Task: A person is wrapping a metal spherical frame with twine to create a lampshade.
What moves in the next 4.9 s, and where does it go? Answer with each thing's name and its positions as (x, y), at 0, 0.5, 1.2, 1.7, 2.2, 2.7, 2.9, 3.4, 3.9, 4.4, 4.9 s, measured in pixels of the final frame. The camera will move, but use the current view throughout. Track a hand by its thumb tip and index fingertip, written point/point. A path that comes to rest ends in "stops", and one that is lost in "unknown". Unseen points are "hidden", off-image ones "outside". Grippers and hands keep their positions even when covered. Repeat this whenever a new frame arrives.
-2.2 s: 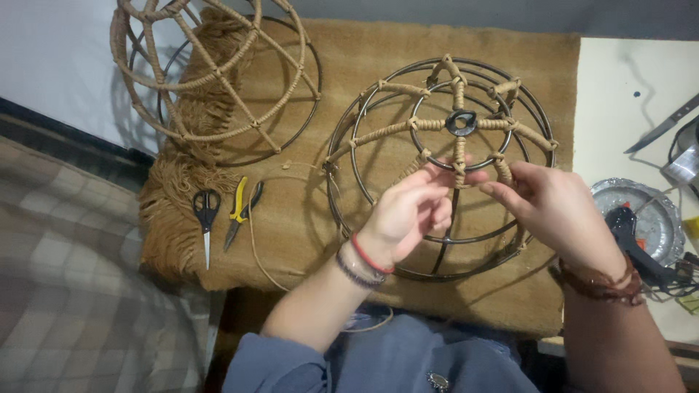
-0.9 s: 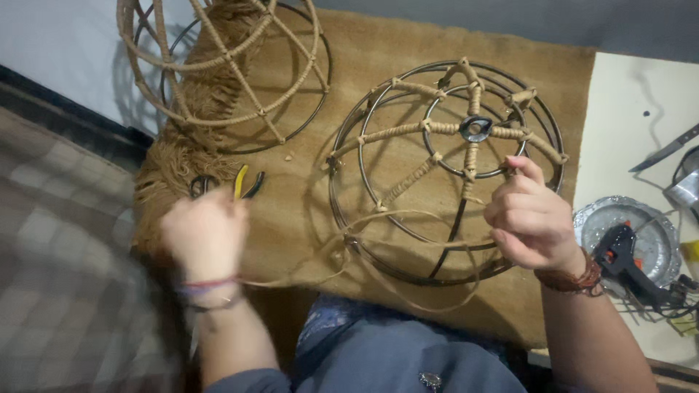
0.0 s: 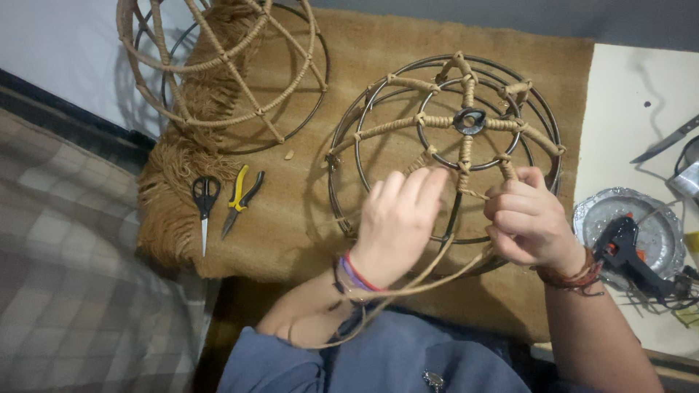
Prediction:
long strand of tan twine: (406, 290) (409, 280) (448, 284) (364, 265) (440, 262) (414, 281) (415, 291) (389, 288) (400, 270) (321, 251) (383, 221)
left hand: (440, 202)/(446, 174) (413, 220)/(415, 197) (464, 245)/(432, 194) (345, 251)/(353, 244) (430, 231)/(438, 205) (411, 195)/(417, 183) (437, 187)/(432, 177) (292, 175)/(300, 152) (459, 191)/(468, 165) (460, 255)/(455, 255) (209, 194)/(210, 202)
right hand: (490, 221)/(505, 231) (489, 223)/(504, 232) (495, 203)/(499, 198) (510, 201)/(508, 202) (488, 198)/(509, 219) (493, 197)/(520, 224) (502, 200)/(504, 215) (485, 190)/(520, 202) (482, 187)/(525, 199) (473, 230)/(457, 217) (477, 225)/(492, 228)

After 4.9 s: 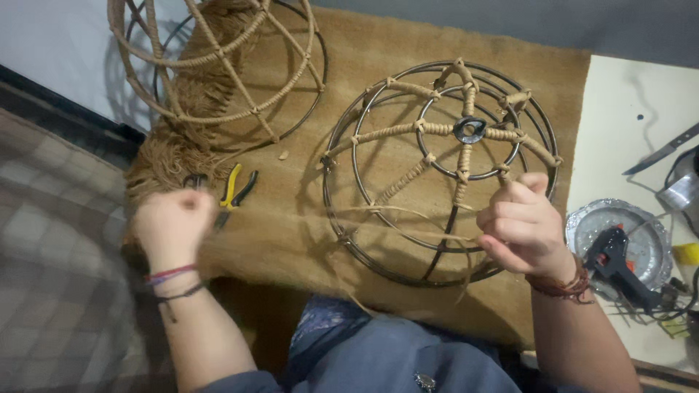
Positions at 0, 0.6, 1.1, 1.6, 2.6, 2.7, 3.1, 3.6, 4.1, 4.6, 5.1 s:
long strand of tan twine: (382, 227) (376, 290) (376, 312) (324, 240) (314, 238) (320, 238) (311, 216) (349, 222) (387, 312) (381, 197) (417, 221)
left hand: (203, 194)/(204, 201) (247, 180)/(245, 179) (358, 204)/(348, 206) (441, 229)/(441, 213) (453, 214)/(469, 189) (463, 212)/(452, 201) (455, 234)/(446, 233) (190, 189)/(197, 209) (415, 225)/(420, 222) (299, 183)/(290, 195) (418, 223)/(406, 219)
right hand: (480, 236)/(494, 238) (481, 236)/(496, 243) (485, 218)/(494, 218) (504, 222)/(493, 215) (477, 201)/(532, 205) (484, 196)/(533, 203) (459, 235)/(451, 200) (478, 239)/(467, 231) (481, 240)/(492, 207) (485, 211)/(496, 213) (481, 211)/(482, 209)

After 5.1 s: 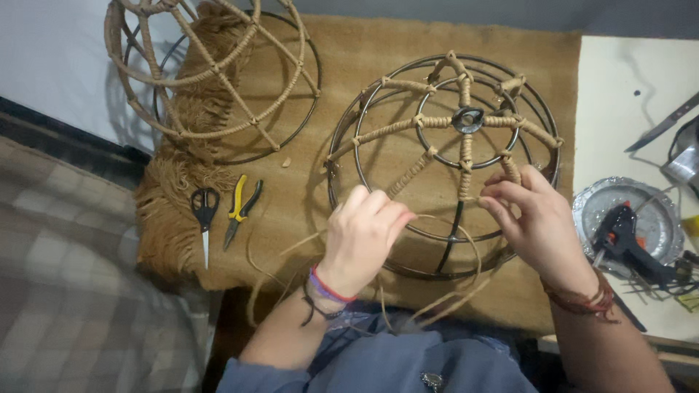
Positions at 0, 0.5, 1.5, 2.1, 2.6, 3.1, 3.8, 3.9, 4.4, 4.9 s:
long strand of tan twine: (421, 216) (392, 298) (387, 278) (400, 304) (336, 241) (380, 264) (445, 307) (420, 295) (413, 294) (413, 321)
left hand: (421, 217)/(409, 215) (324, 185)/(325, 168) (291, 175)/(280, 163) (453, 203)/(444, 200) (494, 260)/(494, 250) (299, 199)/(294, 193) (440, 216)/(449, 205) (412, 207)/(410, 210) (368, 189)/(361, 195) (399, 201)/(393, 213)
right hand: (482, 201)/(483, 199) (474, 202)/(481, 202) (470, 202)/(477, 201) (468, 197)/(479, 201) (479, 213)/(489, 224) (476, 208)/(486, 216) (474, 207)/(490, 223) (474, 208)/(488, 222) (473, 206)/(487, 223) (482, 206)/(481, 219)

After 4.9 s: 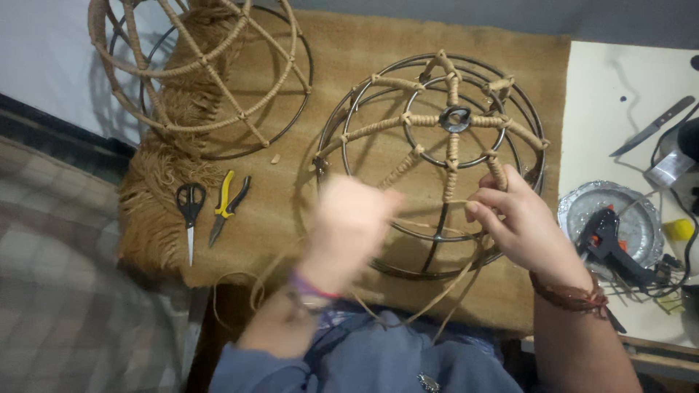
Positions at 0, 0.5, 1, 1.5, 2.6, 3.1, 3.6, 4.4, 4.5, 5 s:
long strand of tan twine: (399, 321) (401, 315) (408, 321) (463, 248) (396, 328) (415, 331) (422, 331) (379, 200) (393, 207) (413, 327)
left hand: (386, 200)/(380, 212) (330, 180)/(329, 200) (453, 194)/(453, 188) (452, 248)/(443, 249) (415, 212)/(400, 208) (422, 228)/(417, 219) (432, 215)/(431, 203) (225, 195)/(205, 201) (281, 193)/(269, 179) (218, 191)/(217, 168)

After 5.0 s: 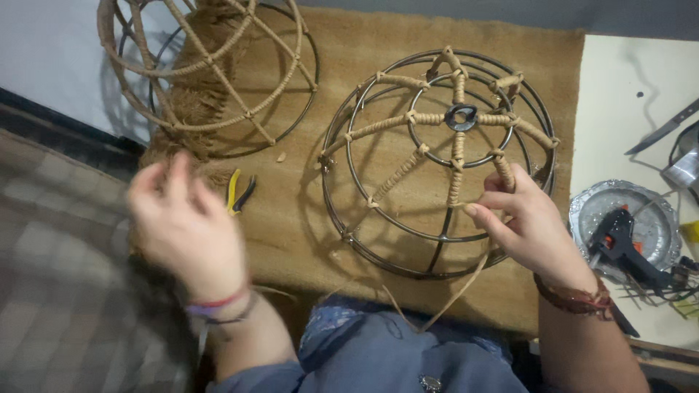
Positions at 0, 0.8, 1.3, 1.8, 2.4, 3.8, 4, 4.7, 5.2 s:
long strand of tan twine: (415, 325) (465, 219) (352, 220) (455, 222) (484, 282) (375, 294) (470, 207) (462, 220) (367, 226)
left hand: (221, 187)/(220, 164) (489, 266)/(478, 264) (249, 186)/(242, 220) (432, 219)/(439, 204) (431, 213)/(438, 198) (222, 174)/(217, 167) (433, 212)/(447, 183) (514, 282)/(507, 263) (295, 205)/(282, 231)
right hand: (471, 211)/(474, 218) (475, 223)/(478, 223) (470, 215)/(480, 220) (469, 216)/(472, 217) (470, 215)/(476, 218) (474, 215)/(482, 223) (471, 210)/(474, 216) (478, 233)/(477, 232) (481, 216)/(487, 226)

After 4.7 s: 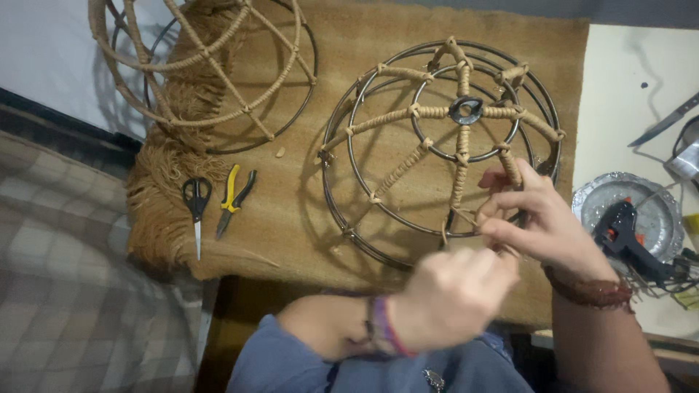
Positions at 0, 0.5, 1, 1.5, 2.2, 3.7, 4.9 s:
long strand of tan twine: (464, 216) (368, 224) (437, 270) (454, 303) (400, 206) (466, 257) (463, 228)
left hand: (518, 278)/(511, 259) (295, 203)/(282, 230) (441, 215)/(425, 206) (412, 202)/(419, 194) (364, 198)/(363, 204) (440, 224)/(430, 224) (414, 212)/(421, 204)
right hand: (480, 229)/(480, 228) (483, 211)/(489, 222) (480, 210)/(486, 211) (478, 209)/(483, 207) (476, 209)/(484, 210) (471, 212)/(478, 208) (476, 213)/(485, 218)

